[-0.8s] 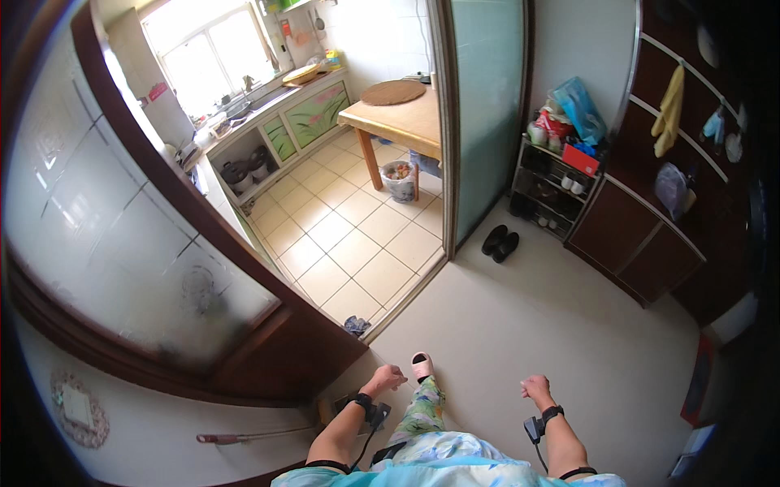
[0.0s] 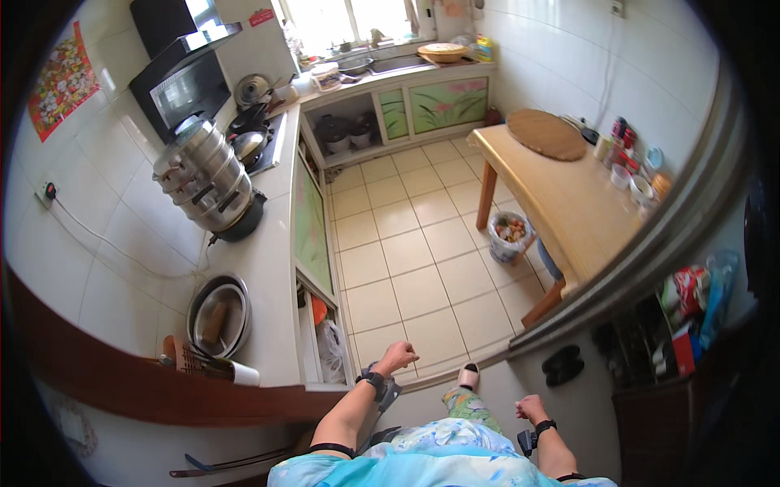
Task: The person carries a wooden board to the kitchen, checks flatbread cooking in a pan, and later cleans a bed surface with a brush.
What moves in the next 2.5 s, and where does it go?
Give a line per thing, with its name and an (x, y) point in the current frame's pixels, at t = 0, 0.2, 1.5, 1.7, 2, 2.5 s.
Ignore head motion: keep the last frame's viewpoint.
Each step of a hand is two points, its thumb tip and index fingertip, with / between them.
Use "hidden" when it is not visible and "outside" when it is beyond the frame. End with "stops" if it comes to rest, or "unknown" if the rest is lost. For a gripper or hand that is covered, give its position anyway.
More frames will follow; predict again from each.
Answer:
left hand: (418, 358)/(412, 359) (411, 331)/(405, 334) (272, 151)/(268, 152) (250, 153)/(248, 153) (233, 150)/(226, 150) (232, 151)/(226, 153)
right hand: (516, 404)/(518, 407) (519, 350)/(521, 353) (429, 159)/(432, 160) (395, 143)/(399, 144) (367, 138)/(370, 139) (352, 136)/(356, 137)

